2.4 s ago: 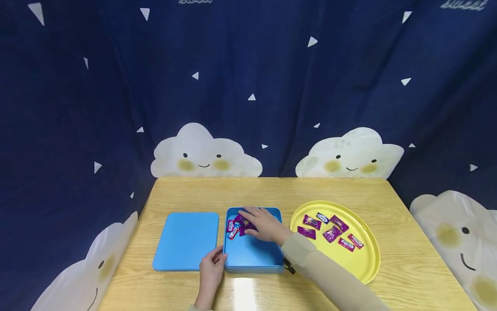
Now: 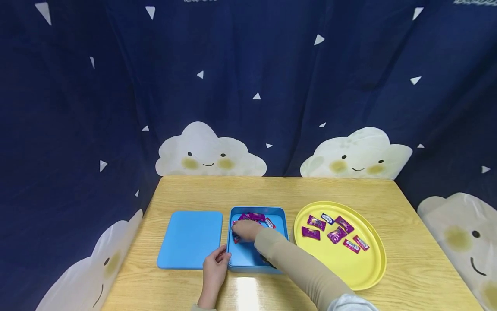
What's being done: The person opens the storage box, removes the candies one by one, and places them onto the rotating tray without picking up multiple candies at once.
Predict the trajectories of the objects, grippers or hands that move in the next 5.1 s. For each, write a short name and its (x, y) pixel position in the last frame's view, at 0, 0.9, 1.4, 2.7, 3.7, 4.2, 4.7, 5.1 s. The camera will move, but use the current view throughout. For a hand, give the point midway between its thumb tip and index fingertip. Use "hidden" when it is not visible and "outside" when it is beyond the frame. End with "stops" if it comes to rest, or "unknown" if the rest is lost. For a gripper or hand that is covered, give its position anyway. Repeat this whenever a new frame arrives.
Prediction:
small red and blue candy: (237, 238) (249, 220) (280, 215) (306, 241) (310, 243) stops
right hand: (238, 237) (251, 222) (282, 217) (310, 243) (307, 238) (286, 214) (260, 222) (253, 232)

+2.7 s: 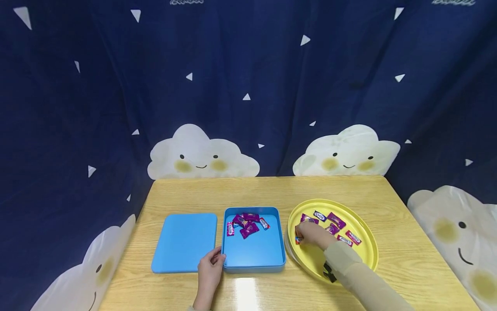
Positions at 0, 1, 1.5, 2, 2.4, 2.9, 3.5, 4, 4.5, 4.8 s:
purple wrapped candy: (249, 230) (249, 230) (249, 230) (249, 230) (249, 230) (245, 233) (245, 233) (245, 234) (244, 229) (249, 219)
right hand: (304, 241) (301, 236) (279, 213) (254, 222) (248, 232) (247, 234) (247, 231) (247, 232) (246, 229) (251, 220)

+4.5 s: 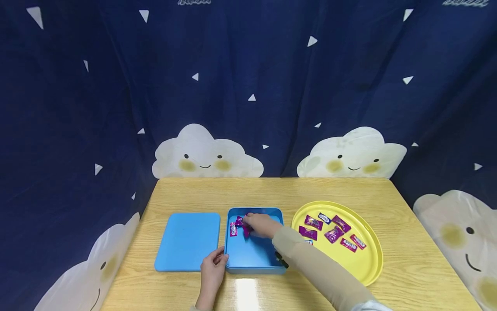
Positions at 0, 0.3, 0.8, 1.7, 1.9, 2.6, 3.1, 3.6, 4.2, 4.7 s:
purple wrapped candy: (247, 230) (252, 220) (280, 209) (323, 239) (323, 240) (323, 242) (328, 246) stops
right hand: (249, 230) (254, 221) (282, 211) (325, 241) (327, 243) (327, 244) (315, 224) (285, 210) (248, 218) (242, 223)

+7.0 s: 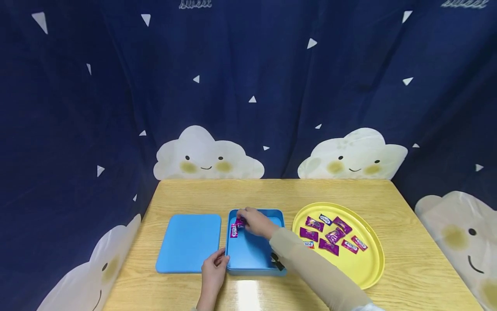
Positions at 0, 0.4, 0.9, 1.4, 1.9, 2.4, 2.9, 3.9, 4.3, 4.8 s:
purple wrapped candy with gold print: (241, 222) (261, 218) (316, 222) (343, 242) (354, 258) (354, 261) (353, 262) (357, 266) stops
right hand: (243, 222) (264, 218) (313, 223) (344, 244) (357, 261) (356, 264) (355, 264) (298, 218) (274, 213) (259, 218)

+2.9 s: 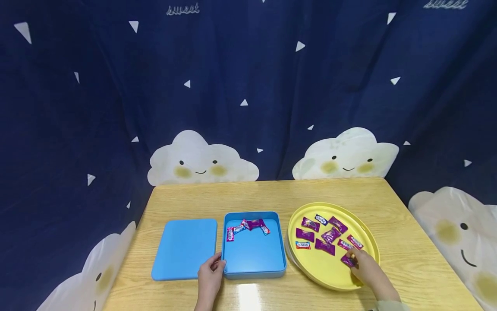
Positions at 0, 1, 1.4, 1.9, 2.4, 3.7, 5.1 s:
purple wrapped candy: (256, 224) (256, 224) (256, 224) (256, 224) (251, 225) hidden (275, 216)
right hand: (351, 263) (292, 219) (269, 215) (254, 220) (251, 223) (254, 224) (276, 217)

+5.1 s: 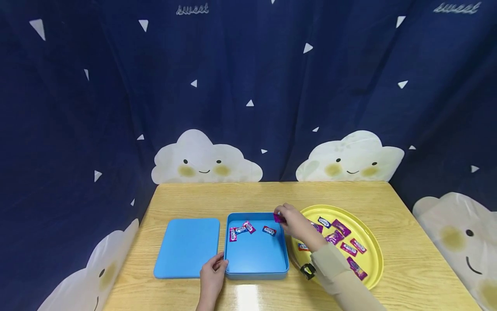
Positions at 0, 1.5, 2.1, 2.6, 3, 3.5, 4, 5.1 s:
purple wrapped candy: (279, 218) (309, 260) (312, 264) (312, 264) hidden hidden hidden hidden
right hand: (280, 219) (310, 263) (308, 257) (292, 226) (271, 224) (264, 227) stops

